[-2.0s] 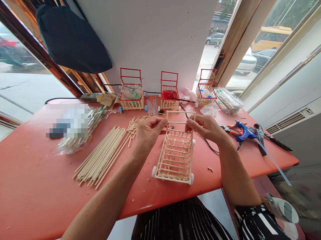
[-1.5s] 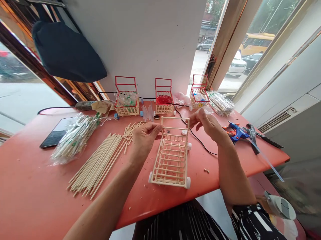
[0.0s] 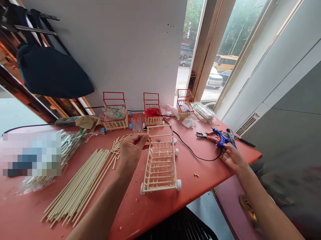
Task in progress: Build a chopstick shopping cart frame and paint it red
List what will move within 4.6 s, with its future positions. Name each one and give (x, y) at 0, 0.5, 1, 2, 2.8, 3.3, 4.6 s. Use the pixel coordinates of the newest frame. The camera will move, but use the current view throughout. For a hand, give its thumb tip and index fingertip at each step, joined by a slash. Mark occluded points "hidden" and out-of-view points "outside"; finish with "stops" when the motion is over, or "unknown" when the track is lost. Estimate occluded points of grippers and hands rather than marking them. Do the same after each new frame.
unpainted chopstick shopping cart: (161, 163) (151, 155) stops
blue hot glue gun: (221, 138) (209, 112) (187, 122) (181, 129) stops
short chopstick crossbar: (160, 135) (147, 129) stops
left hand: (151, 134)/(149, 138) (137, 129)/(136, 134) (135, 129)/(134, 134) stops
right hand: (220, 144)/(221, 142) (199, 124)/(201, 120) (186, 127)/(182, 128) (181, 134)/(182, 140) stops

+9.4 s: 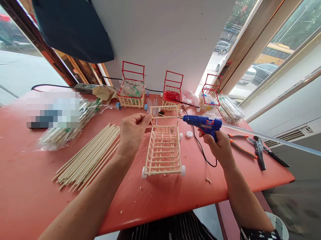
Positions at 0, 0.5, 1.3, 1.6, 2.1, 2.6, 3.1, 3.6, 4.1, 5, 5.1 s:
blue hot glue gun: (205, 123) (205, 126) (204, 126) (204, 127) (206, 125) (204, 124) (204, 126) (208, 122) (258, 128) (249, 144) (251, 146)
right hand: (203, 133)/(199, 132) (203, 134)/(201, 136) (202, 135)/(200, 137) (203, 135)/(201, 137) (204, 134)/(201, 134) (202, 134)/(198, 134) (204, 134)/(201, 134) (207, 131)/(202, 131) (264, 129)/(246, 131) (246, 142)/(247, 156) (241, 129)/(231, 136)

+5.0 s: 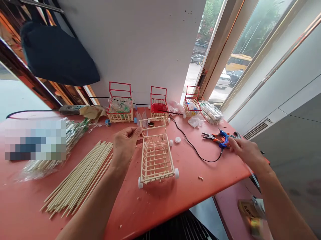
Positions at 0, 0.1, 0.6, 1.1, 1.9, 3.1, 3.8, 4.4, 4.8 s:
right hand: (224, 137)/(228, 149) (216, 127)/(211, 134) (166, 120)/(165, 124) (164, 121)/(164, 124) (161, 122)/(164, 125) (165, 130)/(163, 120) (167, 131)/(162, 116) stops

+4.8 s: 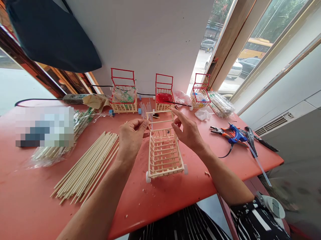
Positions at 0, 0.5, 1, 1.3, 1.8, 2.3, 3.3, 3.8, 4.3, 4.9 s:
unpainted chopstick shopping cart: (165, 149) (165, 148) (167, 148) (167, 148) (167, 147) (168, 147) (169, 150) (169, 151) stops
short chopstick crossbar: (161, 121) (162, 121) (162, 120) (162, 120) (162, 120) (163, 120) (169, 120) stops
left hand: (149, 121)/(150, 125) (150, 121)/(150, 125) (148, 119)/(151, 124) (154, 120)/(150, 123) (155, 121)/(149, 123) (156, 122)/(149, 122) (169, 121)/(170, 122) (168, 121)/(172, 123) (169, 122)/(171, 124) (169, 122)/(171, 126)

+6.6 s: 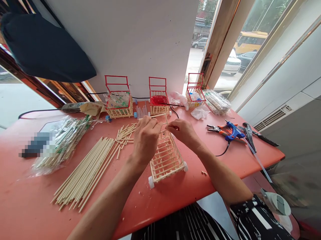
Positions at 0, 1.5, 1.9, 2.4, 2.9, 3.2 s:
right hand: (167, 127)/(167, 131) (167, 127)/(168, 132) (167, 127)/(168, 132) (168, 125)/(166, 120) (167, 127)/(161, 111) (168, 127)/(161, 111)

